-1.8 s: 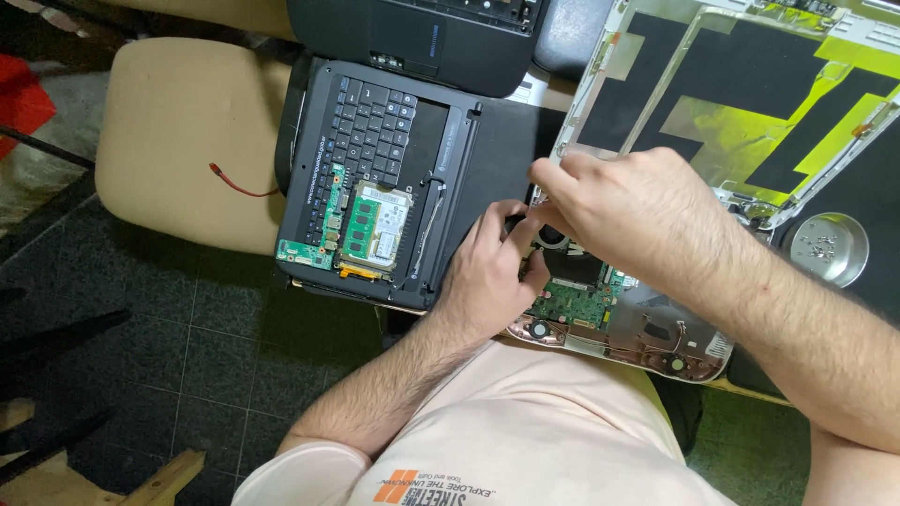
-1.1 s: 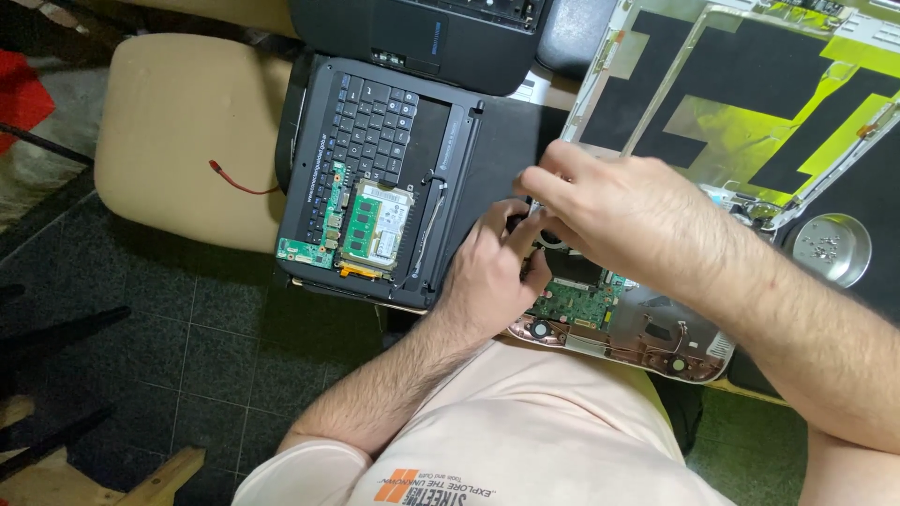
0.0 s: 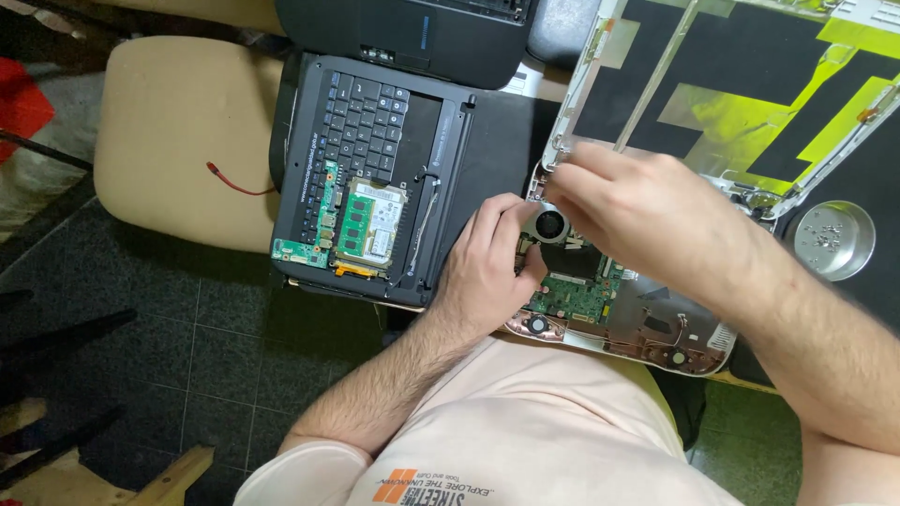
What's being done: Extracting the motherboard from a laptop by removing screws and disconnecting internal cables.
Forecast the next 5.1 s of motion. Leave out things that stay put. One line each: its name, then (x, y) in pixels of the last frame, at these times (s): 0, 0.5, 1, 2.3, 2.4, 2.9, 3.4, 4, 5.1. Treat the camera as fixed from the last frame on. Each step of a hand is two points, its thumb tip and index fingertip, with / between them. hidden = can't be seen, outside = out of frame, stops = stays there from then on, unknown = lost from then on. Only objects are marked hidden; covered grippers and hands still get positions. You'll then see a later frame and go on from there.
orange-handled screwdriver: hidden (598, 261) hidden hidden hidden (590, 254) (639, 254) (579, 176) hidden
left hand: (526, 248)/(536, 206) (541, 245)/(543, 209) (543, 241)/(542, 210) (548, 242)/(535, 218) (553, 236)/(534, 218) (552, 238)/(536, 218) (551, 237)/(533, 215) (547, 240)/(529, 223) (551, 232)/(524, 232)
right hand: (558, 193)/(575, 201) (597, 271)/(609, 275) (585, 265)/(579, 258) (580, 251)/(573, 256) (595, 246)/(580, 238) (597, 256)/(585, 249) (607, 246)/(609, 238) (558, 183)/(566, 156) (545, 183)/(552, 173)

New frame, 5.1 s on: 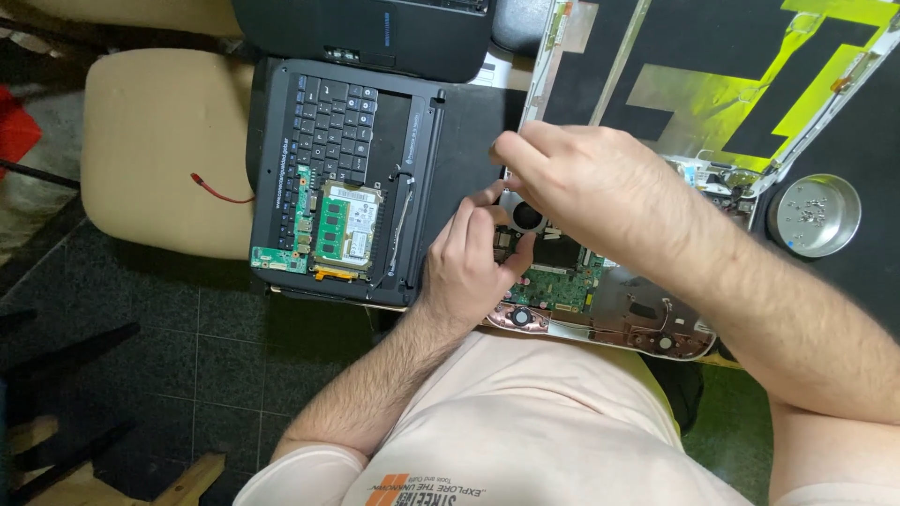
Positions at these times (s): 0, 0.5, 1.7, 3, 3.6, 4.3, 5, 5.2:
orange-handled screwdriver: hidden hidden (674, 308) (589, 210) (553, 178) (545, 170) (547, 179) (550, 189)
left hand: (527, 224)/(499, 226) (528, 229)/(500, 218) (531, 233)/(544, 192) (527, 241)/(537, 190) (530, 237)/(545, 162) (529, 240)/(544, 162) (536, 238)/(537, 173) (533, 239)/(534, 171)
right hand: (516, 175)/(520, 166) (549, 181)/(507, 183) (667, 289)/(672, 304) (571, 210)/(598, 186) (536, 187)/(573, 170) (533, 177)/(552, 166) (554, 180)/(531, 165) (528, 211)/(549, 172)

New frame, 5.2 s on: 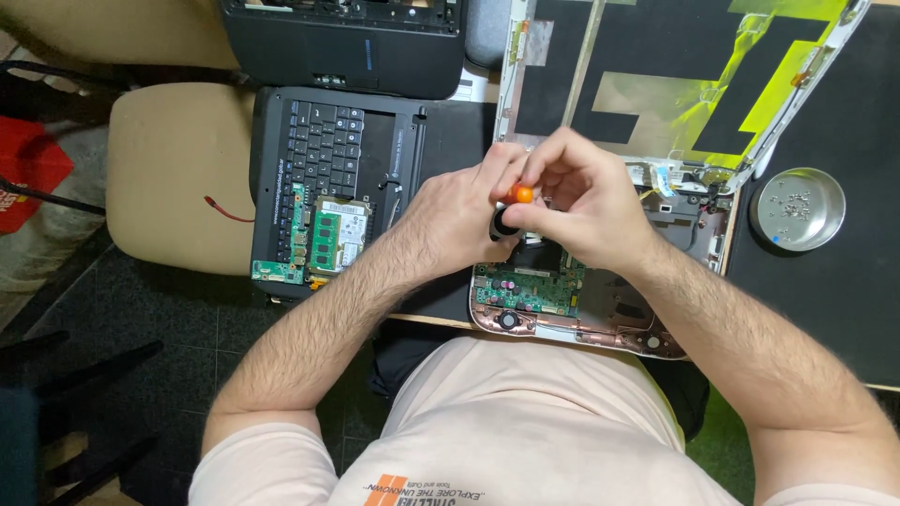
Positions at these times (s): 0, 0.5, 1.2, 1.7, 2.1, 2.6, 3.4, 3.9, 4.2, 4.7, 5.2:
orange-handled screwdriver: (519, 194) (516, 190) (514, 183) (507, 185) (508, 186) (642, 234) (600, 273) (619, 286) (608, 303) (558, 312) (546, 312)
small silver cooling fan: (503, 222) (503, 222) (503, 222) (503, 222) (503, 222) (505, 229) (508, 224) (547, 288) (536, 306) (276, 212) (259, 223)
left hand: (515, 244)/(510, 178) (511, 246)/(507, 182) (508, 245)/(491, 192) (488, 243)/(490, 191) (487, 240)/(493, 193) (485, 234)/(483, 223) (508, 209)/(516, 200) (535, 291)/(539, 255) (516, 312)/(516, 288) (258, 215)/(246, 203) (238, 221)/(238, 221)
right hand: (500, 215)/(517, 178) (507, 203)/(510, 176) (528, 180)/(509, 167) (519, 188)/(497, 168) (522, 184)/(498, 174) (673, 216)/(640, 197) (597, 277)/(583, 244) (566, 293)/(578, 283) (553, 304)/(562, 301) (525, 326)/(522, 313) (516, 325)/(513, 314)

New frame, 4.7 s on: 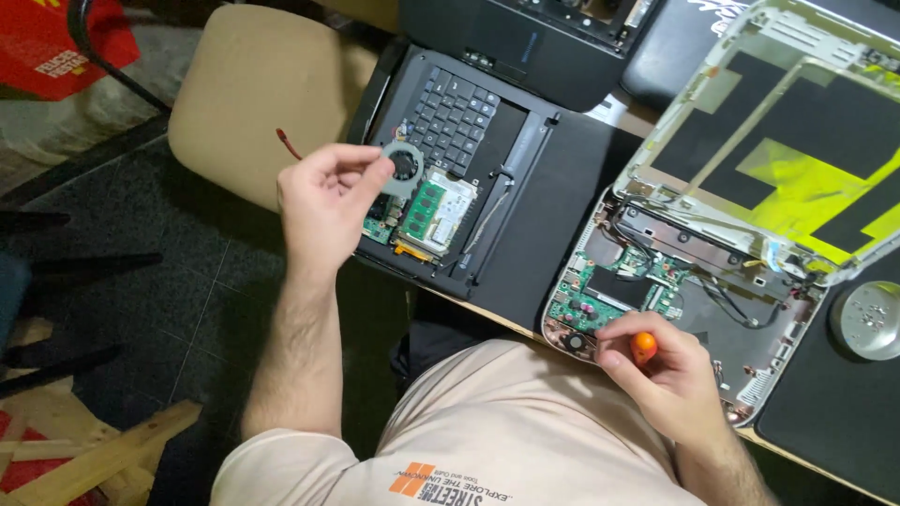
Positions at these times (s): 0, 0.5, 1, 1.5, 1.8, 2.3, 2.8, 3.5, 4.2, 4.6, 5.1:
orange-handled screwdriver: (643, 347) (625, 343) (620, 345) (710, 354) (870, 414) (781, 422) (783, 410) (750, 389) (799, 381) (744, 368) (719, 359)
small silver cooling fan: (401, 167) (371, 172) (372, 190) stops
left hand: (387, 165)/(379, 149) (354, 164)/(354, 164) (356, 181)/(353, 186) (539, 260)/(535, 272) (593, 286)/(575, 300) (716, 407)/(708, 397) (674, 352)/(671, 355) (690, 347)/(676, 367) (606, 329)/(594, 296) (643, 338)/(627, 283) (634, 327)/(627, 287)
right hand: (604, 350)/(603, 337) (589, 347)/(588, 336) (586, 351)/(584, 341) (693, 365)/(668, 354) (874, 417)/(819, 410) (755, 429)/(733, 385) (740, 394)/(757, 390) (697, 381)/(741, 380) (751, 370)/(755, 358) (702, 360)/(789, 333) (684, 359)/(751, 333)

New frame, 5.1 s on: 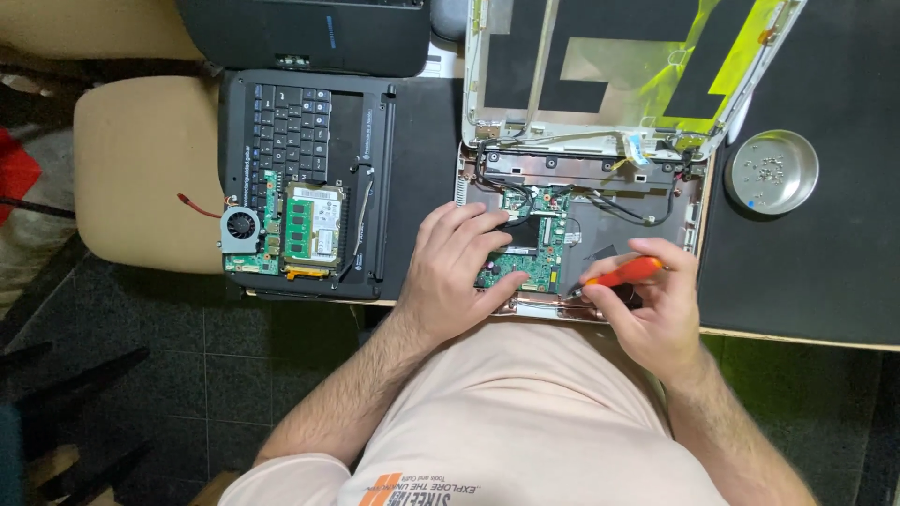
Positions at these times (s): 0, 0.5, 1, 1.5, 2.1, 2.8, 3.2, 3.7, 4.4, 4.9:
orange-handled screwdriver: (622, 274) (603, 282) (586, 289) (561, 303) (569, 315) (572, 309) (574, 313) (572, 300) (598, 293) (867, 205)
left hand: (529, 275)/(510, 239) (511, 267)/(506, 255) (486, 250)/(495, 250) (481, 245)/(488, 247) (484, 246)/(489, 248) (486, 246)/(491, 248) (489, 247)/(494, 248) (490, 247)/(496, 248) (491, 246)/(497, 247) (478, 238)/(486, 242)
right hand: (593, 286)/(640, 239) (571, 288)/(616, 245) (558, 291)/(588, 263) (563, 336)/(554, 301) (574, 333)/(560, 318) (574, 327)/(580, 298) (567, 327)/(577, 304) (584, 308)/(564, 289) (601, 304)/(594, 271) (818, 180)/(832, 185)

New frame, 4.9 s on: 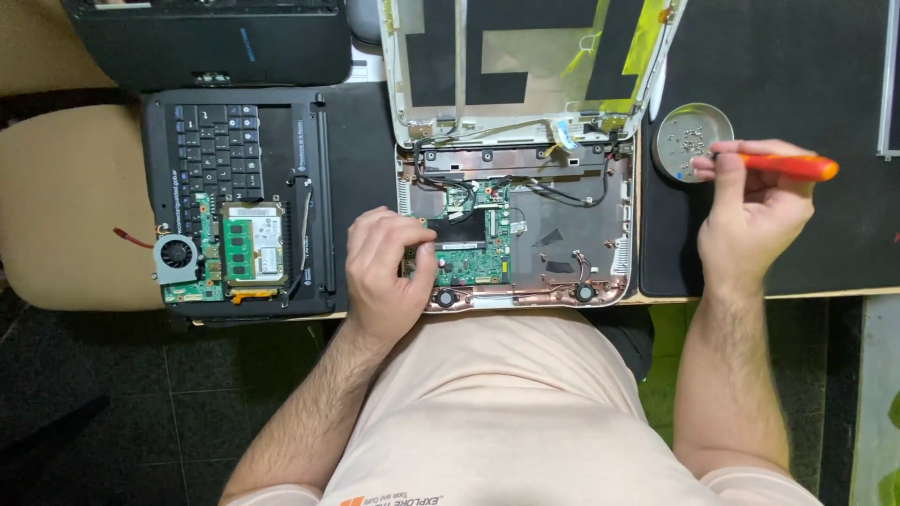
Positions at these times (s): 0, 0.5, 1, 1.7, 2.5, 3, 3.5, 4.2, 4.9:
orange-handled screwdriver: (776, 164) (556, 247) (433, 281) (419, 285) (423, 309) (422, 300) (426, 303) (426, 289) (522, 244)
left hand: (423, 237)/(430, 240) (385, 274)/(407, 256) (380, 260)/(404, 245) (384, 256)/(406, 248) (390, 257)/(407, 256) stops
right hand: (732, 146)/(744, 150) (525, 264)/(560, 218) (425, 282)/(419, 261) (425, 295)/(417, 274) (414, 321)/(415, 309) (426, 300)/(396, 303) (420, 325)/(416, 289) (429, 298)/(404, 268) (555, 246)/(527, 225)

